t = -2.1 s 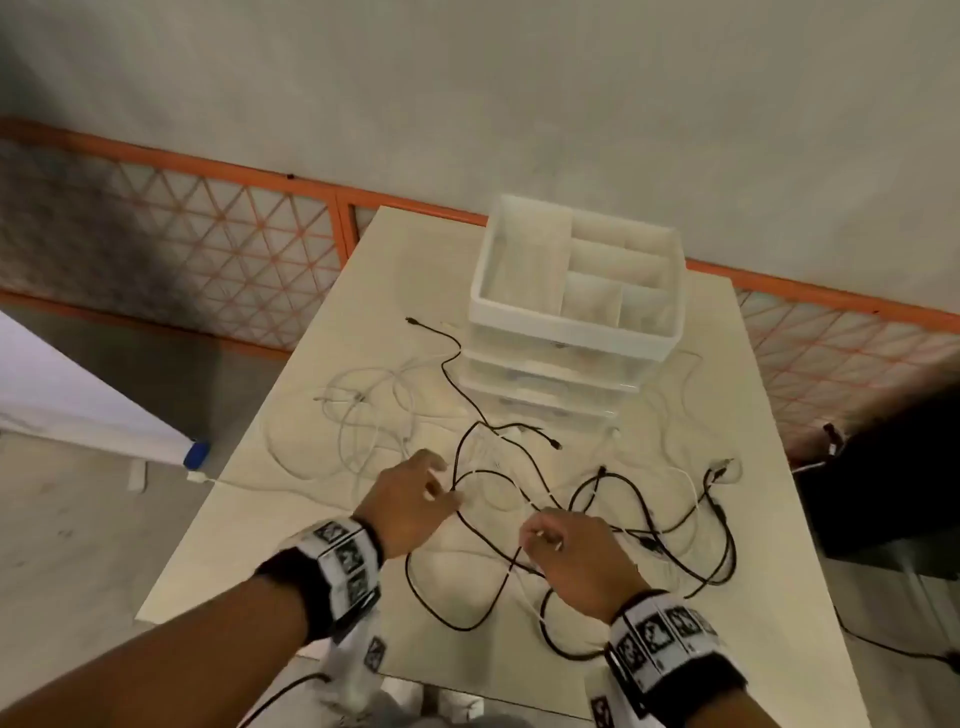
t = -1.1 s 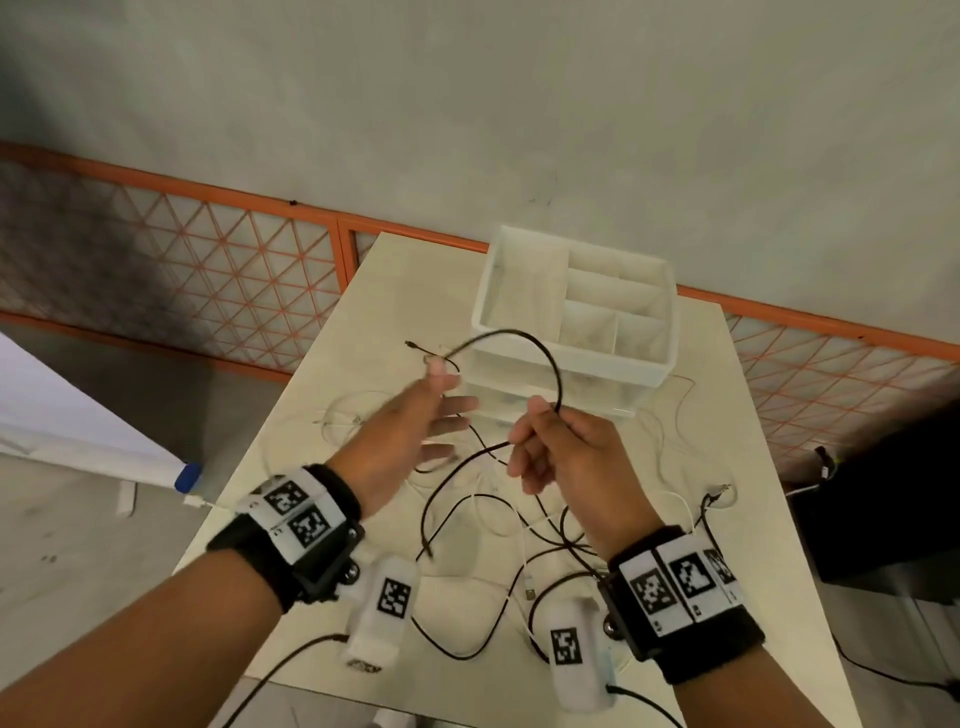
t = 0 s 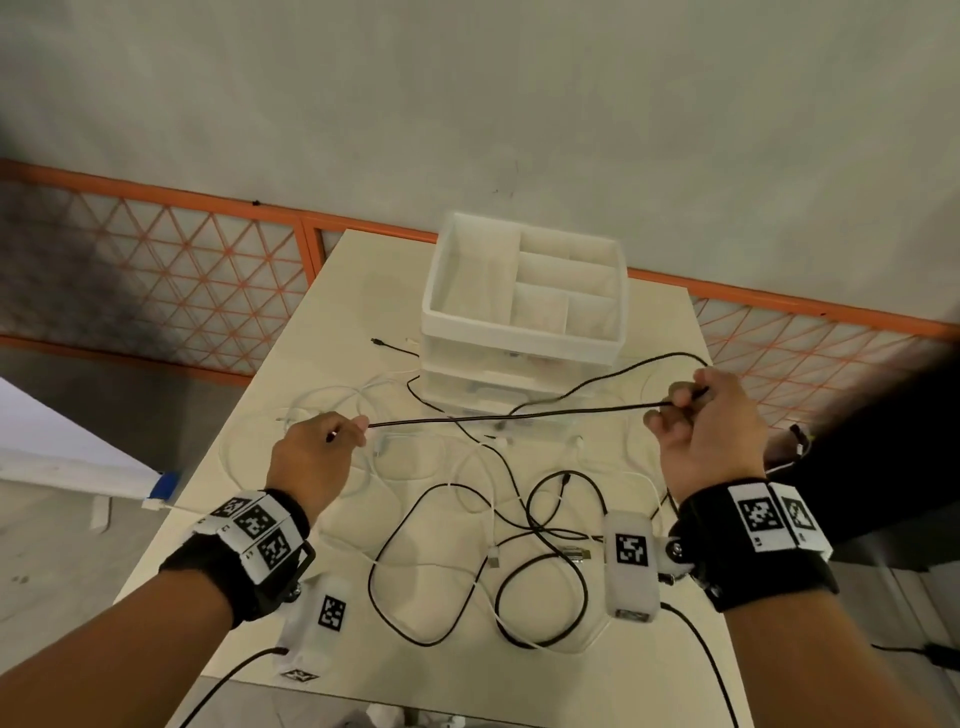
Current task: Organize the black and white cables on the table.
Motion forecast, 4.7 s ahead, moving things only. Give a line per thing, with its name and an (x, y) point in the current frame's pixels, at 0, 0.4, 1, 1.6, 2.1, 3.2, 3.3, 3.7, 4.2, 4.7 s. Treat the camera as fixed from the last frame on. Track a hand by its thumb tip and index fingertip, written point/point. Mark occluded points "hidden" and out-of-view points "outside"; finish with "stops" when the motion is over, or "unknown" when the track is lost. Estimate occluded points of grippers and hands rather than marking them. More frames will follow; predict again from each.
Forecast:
thin black cable: (555, 413) (585, 413) (620, 448) (577, 458) (585, 435) (541, 450) (549, 450) (525, 444) (548, 459) (550, 462)
white cable: hidden hidden hidden (506, 507) (473, 481) (525, 358) (534, 368) (536, 370) (571, 369) (566, 407)
left hand: (360, 415)/(364, 444) (386, 424)/(392, 441) (504, 477)/(524, 496) (404, 478)/(420, 483) (423, 441)/(436, 454) (418, 420)/(423, 428) (406, 429)/(415, 441) (359, 398)/(373, 411) (433, 441)/(439, 458) (400, 459)/(432, 451)
right hand: (699, 378)/(696, 379) (736, 353)/(720, 338) (508, 488)/(502, 474) (527, 492)/(519, 478) (492, 450)/(465, 440) (616, 368)/(603, 369) (648, 320)/(641, 318) (662, 343)/(639, 362) (701, 282)/(682, 283) (646, 322)/(632, 322)

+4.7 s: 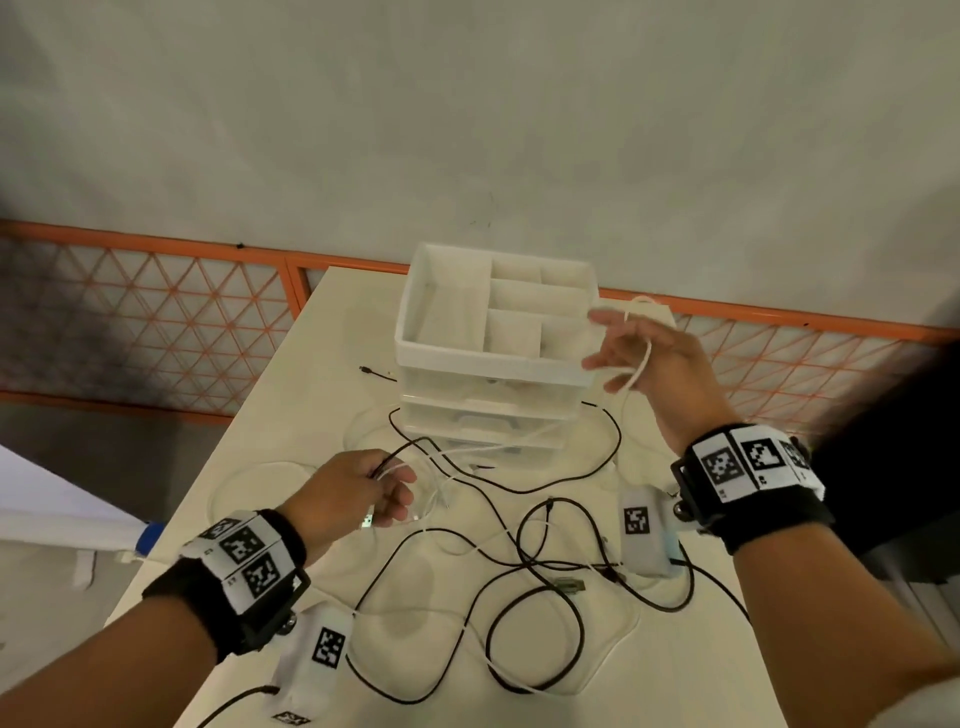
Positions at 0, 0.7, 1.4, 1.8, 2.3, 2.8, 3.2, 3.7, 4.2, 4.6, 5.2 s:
thin black cable: (533, 489) (503, 473) (542, 416) (558, 487) (520, 456) (430, 391) (468, 447) (459, 460) (504, 476) (484, 458) (457, 445)
white cable: (540, 431) (465, 473) (527, 440) hidden hidden hidden hidden hidden hidden hidden hidden
white cable: hidden hidden hidden hidden (416, 503) (423, 407) (462, 398) (455, 401) (516, 408) (508, 380) (461, 452)
left hand: (376, 495)/(409, 485) (375, 433)/(392, 450) (423, 495)/(431, 513) (418, 479)/(430, 492) (397, 444)/(412, 466) (365, 410)/(379, 430) (354, 414)/(368, 441) (360, 375)/(329, 411) (411, 462)/(409, 497) (389, 406)/(393, 434) (422, 411)/(437, 468)
right hand: (615, 341)/(598, 341) (559, 469)/(549, 390) (624, 378)/(626, 351) (475, 543)/(470, 525) (420, 508)/(408, 508) (477, 419)/(474, 423) (559, 385)/(548, 408) (523, 397)/(518, 434) (616, 360)/(586, 350) (621, 366)/(610, 347) (474, 485)/(483, 499)

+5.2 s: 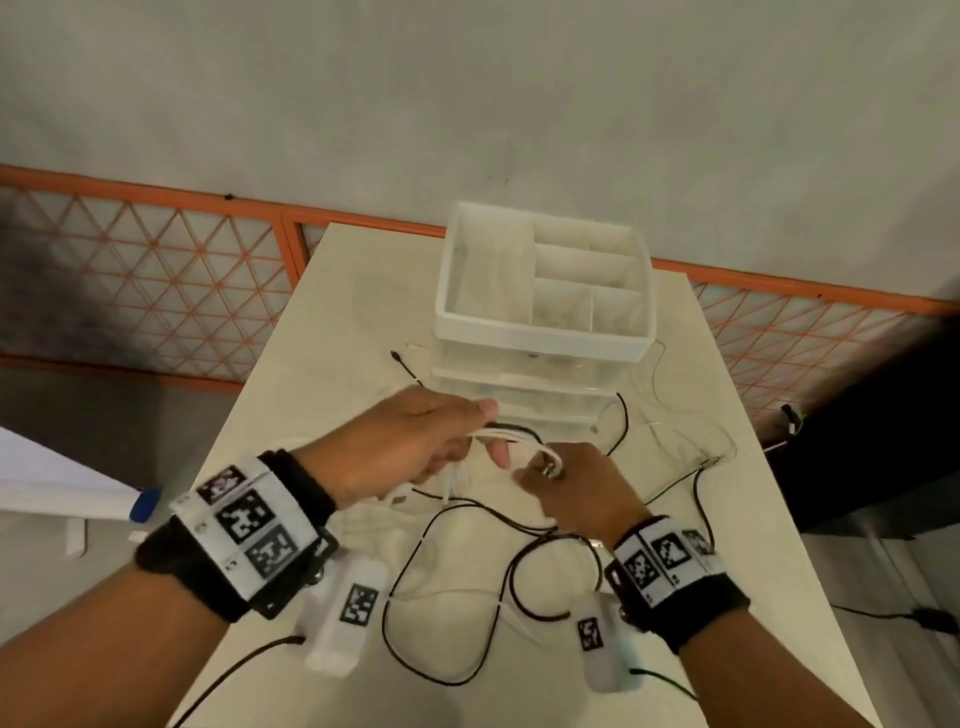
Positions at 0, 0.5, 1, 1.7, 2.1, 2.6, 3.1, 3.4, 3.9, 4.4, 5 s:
thin black cable: (533, 435) (544, 461) (555, 455) (531, 440) (514, 441) (504, 443) (504, 451) (512, 443) (549, 401) (579, 451) (626, 445)
white cable: (518, 437) (475, 453) (507, 445) (519, 420) (522, 416) (512, 420) (504, 431) (512, 416) hidden hidden hidden
thick black cable: (547, 540) (547, 540) (555, 542) (548, 368) (569, 393) (576, 394) (593, 362) (543, 477) (541, 458) (598, 472) (678, 463)
white cable: hidden hidden hidden hidden hidden hidden hidden (705, 408) (705, 408) (705, 408) (778, 412)
left hand: (493, 397)/(509, 459) (406, 461)/(417, 481) (432, 442)/(427, 463) (434, 397)/(432, 428) (397, 411)/(400, 438) (391, 393)/(371, 440) (370, 401)/(371, 442) (395, 375)/(414, 411) (489, 416)/(502, 451) (486, 402)/(449, 437) (541, 409)/(526, 427)
right hand: (519, 467)/(529, 481) (581, 529)/(598, 488) (551, 552)/(558, 539) (632, 296)/(639, 265) (688, 317)/(688, 294) (676, 312)/(685, 287) (748, 273)/(744, 226) (651, 442)/(654, 428) (582, 445)/(577, 444) (651, 476)/(642, 472) (681, 475)/(677, 468)

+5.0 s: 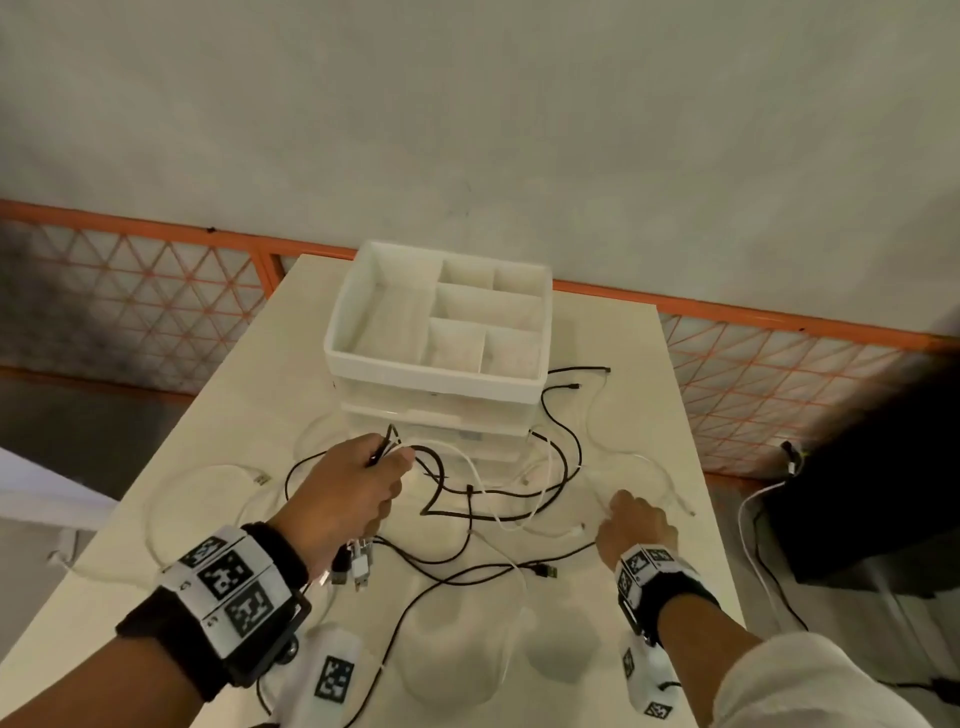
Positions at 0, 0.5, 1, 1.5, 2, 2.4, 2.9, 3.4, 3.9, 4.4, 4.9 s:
thin black cable: (495, 491) (459, 480) (464, 428) (463, 475) (472, 528) (470, 524) (455, 536) (444, 534) (445, 547) (460, 373) (455, 445)
thick black cable: (495, 518) (489, 495) (472, 460) (463, 498) (465, 505) (463, 506) (479, 538) (468, 529) (470, 545) (476, 399) (479, 448)
white cable: (630, 465) (566, 429) (379, 424) (388, 432) (410, 423) (433, 421) (456, 397) hidden hidden hidden hidden
bunch of black and white cables: hidden hidden hidden hidden hidden hidden hidden (414, 457) (414, 469) (468, 397) (471, 449)
left hand: (411, 451)/(387, 469) (352, 441)/(341, 461) (400, 435)/(396, 473) (341, 468)/(334, 488) (329, 441)/(332, 465) (313, 458)/(318, 475) (355, 434)/(352, 445) (383, 406)/(401, 430) (399, 433)/(413, 467) (335, 370)/(358, 426) (370, 466)/(376, 478)
right hand: (610, 518)/(610, 510) (594, 382)/(586, 391) (545, 336)/(544, 323) (664, 314)/(662, 311) (655, 344)/(656, 320) (643, 354)/(665, 306) (657, 324)/(649, 281) (438, 444)/(446, 466) (441, 455)/(445, 375) (575, 397)/(587, 429) (584, 452)/(589, 409)

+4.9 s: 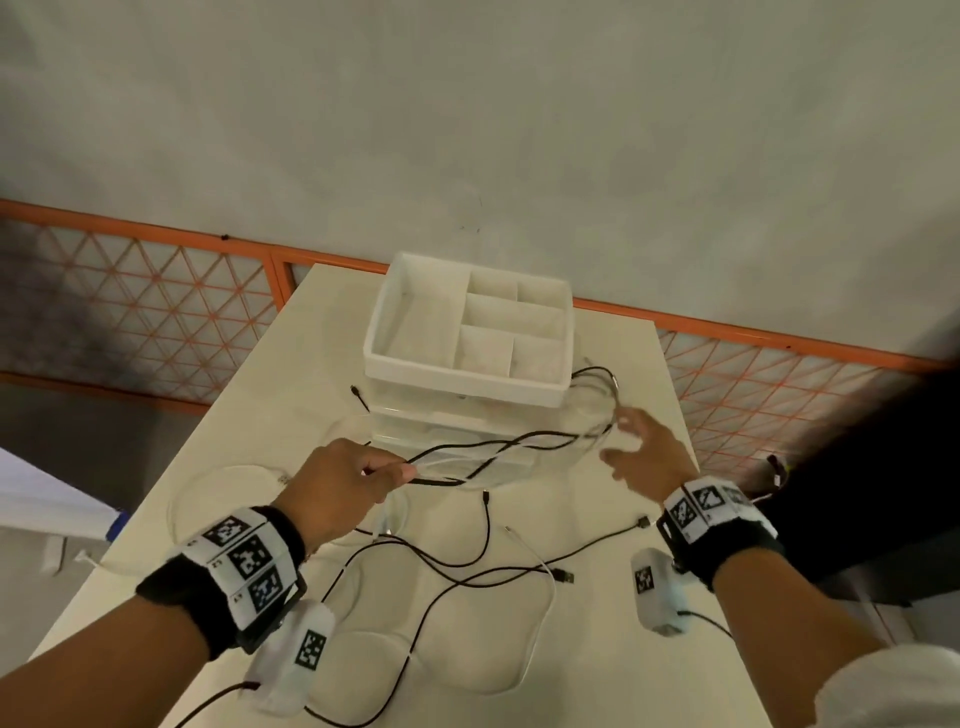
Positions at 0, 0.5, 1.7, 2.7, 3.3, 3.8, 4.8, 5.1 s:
thin black cable: (487, 443) (494, 511) (460, 490) hidden (468, 472) hidden hidden hidden
thick black cable: (510, 446) (494, 520) (489, 497) hidden (468, 477) hidden hidden hidden
bunch of black and white cables: (502, 447) (494, 516) (466, 486) (460, 453) (468, 474) (442, 542) (432, 485) (427, 437)
left hand: (408, 461)/(414, 473) (436, 508)/(437, 529) (372, 479)/(370, 508) (446, 445)/(447, 466) (394, 485)/(425, 491) (416, 535)/(441, 541) (292, 506)/(326, 508) (394, 468)/(412, 472)
right hand: (600, 454)/(603, 414) (529, 513)/(539, 519) (583, 392)/(581, 407) (457, 461)/(446, 432) (519, 467)/(519, 464) (408, 552)/(431, 563) (403, 470)/(398, 496) (410, 429)/(405, 464)

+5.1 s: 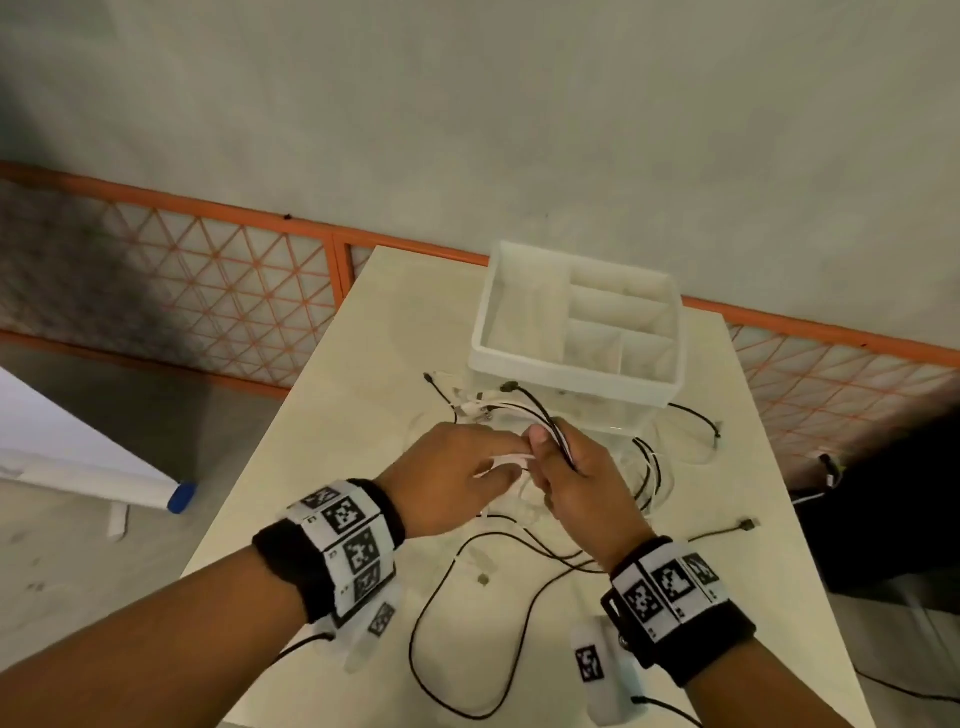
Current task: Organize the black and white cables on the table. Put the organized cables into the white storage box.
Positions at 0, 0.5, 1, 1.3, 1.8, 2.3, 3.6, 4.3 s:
bunch of black and white cables: (552, 435) (572, 451) (576, 449) (611, 449) (642, 453) (628, 391) (611, 382) (686, 393)
left hand: (520, 466)/(536, 470) (559, 476)/(559, 491) (555, 476)/(560, 474) (504, 464)/(511, 452) (656, 417)/(597, 466) (535, 327)/(510, 383) (454, 381)/(447, 397) (550, 487)/(529, 478)
right hand: (534, 427)/(528, 462) (557, 445)/(541, 473) (571, 452)/(565, 490) (605, 453)/(617, 499) (613, 446)/(620, 440) (719, 404)/(701, 407) (754, 377)/(760, 395) (822, 259)/(815, 279)

